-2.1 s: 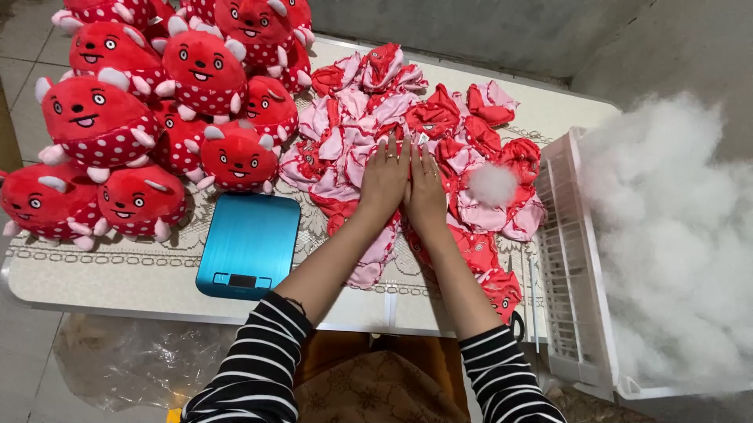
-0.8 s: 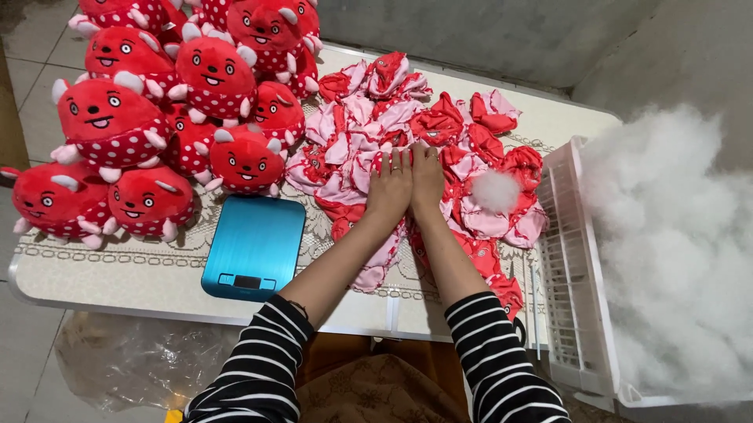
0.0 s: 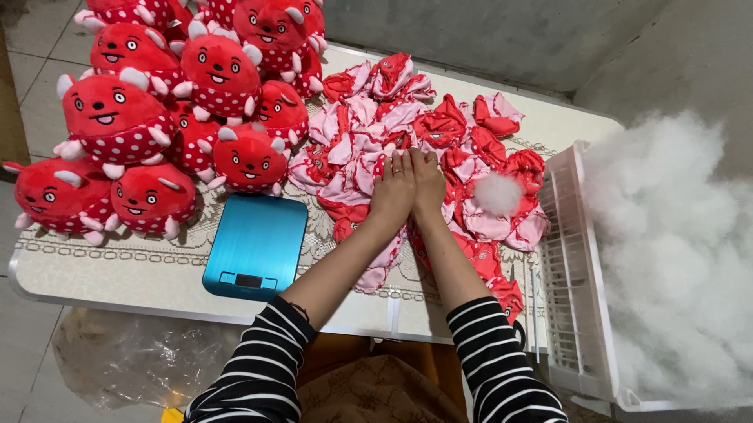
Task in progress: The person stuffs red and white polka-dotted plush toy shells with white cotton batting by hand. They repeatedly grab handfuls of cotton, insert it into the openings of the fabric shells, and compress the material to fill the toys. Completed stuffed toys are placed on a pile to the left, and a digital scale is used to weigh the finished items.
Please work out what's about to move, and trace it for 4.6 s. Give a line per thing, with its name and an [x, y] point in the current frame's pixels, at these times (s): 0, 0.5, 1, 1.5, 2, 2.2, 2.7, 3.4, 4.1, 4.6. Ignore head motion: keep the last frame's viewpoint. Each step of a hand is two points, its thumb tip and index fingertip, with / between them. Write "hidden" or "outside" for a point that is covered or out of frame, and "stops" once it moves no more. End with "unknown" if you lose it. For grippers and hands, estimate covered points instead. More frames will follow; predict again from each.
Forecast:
red polka-dot plush toy: [408, 177] [411, 178] [409, 177] [409, 174] [413, 164] [409, 167] stops
left hand: [405, 176]/[407, 152] [405, 174]/[408, 151] [406, 175]/[409, 150] [402, 176]/[406, 151] [399, 174]/[401, 132] [400, 166]/[410, 131] [393, 171]/[405, 142] [390, 167]/[407, 133] [397, 158]/[403, 144] [399, 167]/[404, 151]
right hand: [402, 160]/[407, 150] [401, 188]/[413, 146] [401, 179]/[407, 149] [406, 161]/[416, 143] [409, 167]/[414, 144] [405, 166]/[409, 156] [402, 160]/[411, 136] [395, 172]/[416, 139] [399, 180]/[424, 142] [397, 155]/[407, 133]

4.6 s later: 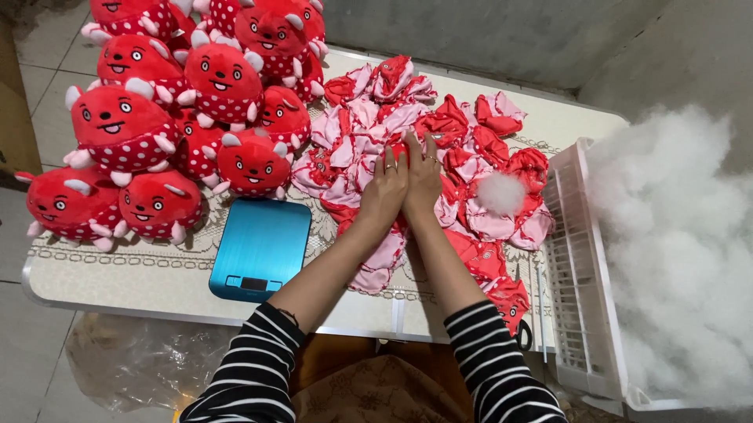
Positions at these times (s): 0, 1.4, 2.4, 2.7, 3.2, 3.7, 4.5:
left hand: [400, 169]/[405, 153] [400, 172]/[416, 139] [392, 157]/[404, 135] [388, 167]/[394, 141] [390, 160]/[393, 133] [396, 180]/[407, 155] [400, 180]/[405, 157]
right hand: [398, 158]/[407, 135] [406, 183]/[429, 146] [392, 179]/[409, 135] [396, 169]/[417, 136] [383, 169]/[392, 150] [405, 160]/[414, 146] [402, 169]/[417, 145]

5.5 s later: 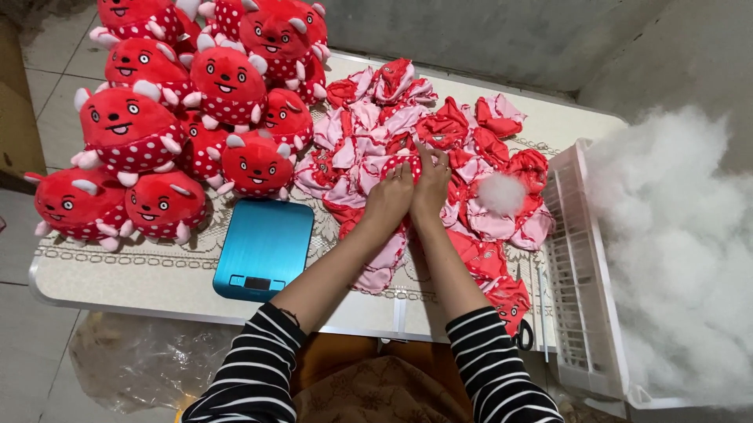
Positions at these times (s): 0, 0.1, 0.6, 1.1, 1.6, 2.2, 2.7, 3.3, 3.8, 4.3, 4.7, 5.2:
white cotton ball: [501, 193] [501, 193] [501, 193] [501, 193] [501, 193] [501, 193] [501, 193] [507, 206] [524, 206] [529, 213] stops
small white cotton tuft: hidden hidden hidden hidden hidden hidden hidden hidden hidden [474, 177] [450, 174] hidden
left hand: [402, 178]/[407, 163] [401, 178]/[404, 162] [400, 174]/[406, 154] [403, 179]/[407, 159] [406, 182]/[411, 156] [406, 189]/[416, 162] [450, 201]/[453, 152] [489, 196]/[490, 190] [470, 177]/[471, 174] [462, 179]/[463, 168] [416, 197]/[416, 159] [407, 186]/[409, 153]
right hand: [405, 168]/[415, 143] [402, 169]/[412, 142] [416, 189]/[419, 159] [408, 193]/[419, 156] [416, 167]/[417, 162] [416, 187]/[419, 158] [485, 202]/[511, 162] [499, 210]/[501, 188] [503, 212]/[524, 196] [465, 188]/[484, 154] [438, 180]/[456, 156] [408, 208]/[407, 197]

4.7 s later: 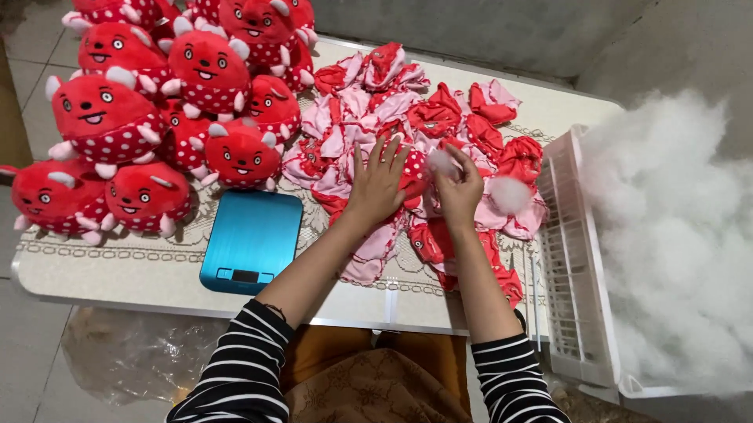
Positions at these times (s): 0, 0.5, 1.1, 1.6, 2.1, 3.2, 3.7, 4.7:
left hand: [408, 188]/[407, 148] [398, 176]/[400, 141] [398, 179]/[401, 152] [398, 174]/[401, 151] [398, 173]/[400, 155] [398, 171]/[410, 141] [399, 170]/[407, 146] [395, 178]/[402, 146]
right hand: [429, 170]/[448, 145] [399, 199]/[398, 187] [400, 157]/[407, 135] [403, 175]/[404, 148] [397, 158]/[399, 142] [402, 181]/[426, 146] [403, 151]/[410, 143] [398, 177]/[413, 145]

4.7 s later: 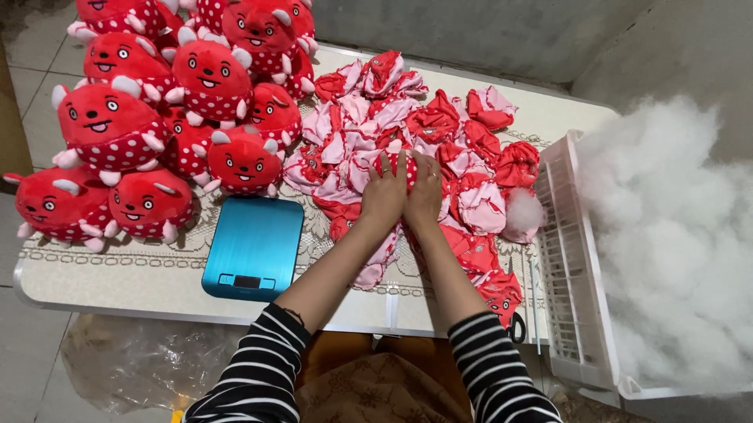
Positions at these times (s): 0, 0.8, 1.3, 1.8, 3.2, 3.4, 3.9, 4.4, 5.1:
red polka-dot plush toy: [402, 175] [403, 164] [404, 168] [411, 160] [406, 159] [394, 165] [397, 167] [395, 161] [402, 166]
left hand: [395, 183]/[401, 151] [387, 180]/[396, 138] [397, 174]/[401, 144] [399, 176]/[399, 148] [390, 174]/[405, 140] [381, 159]/[383, 147] [394, 168]/[395, 154] [381, 162]/[390, 137] [388, 165]/[393, 143]
right hand: [398, 181]/[413, 150] [393, 178]/[423, 136] [395, 181]/[415, 143] [409, 158]/[436, 132] [401, 182]/[430, 144] [397, 178]/[397, 161] [392, 159]/[399, 143] [387, 178]/[410, 145] [402, 186]/[427, 152]

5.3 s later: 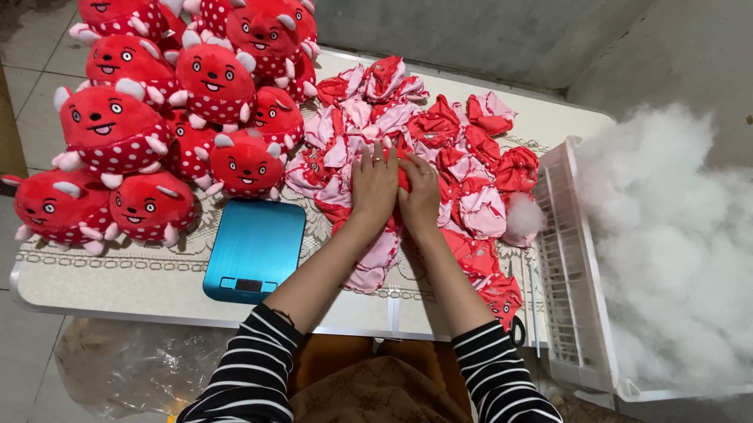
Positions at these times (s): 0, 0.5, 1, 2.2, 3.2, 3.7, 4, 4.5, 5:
left hand: [389, 167]/[393, 147] [393, 176]/[396, 160] [386, 168]/[394, 152] [397, 180]/[411, 138] [384, 176]/[402, 144] [381, 180]/[400, 145] [392, 169]/[399, 140] [382, 176]/[399, 139] [398, 191]/[396, 151]
right hand: [402, 186]/[398, 163] [396, 165]/[408, 157] [402, 188]/[405, 160] [398, 178]/[396, 158] [391, 174]/[414, 138] [396, 157]/[400, 131] [392, 177]/[405, 139] [396, 180]/[411, 137] [409, 186]/[409, 148]

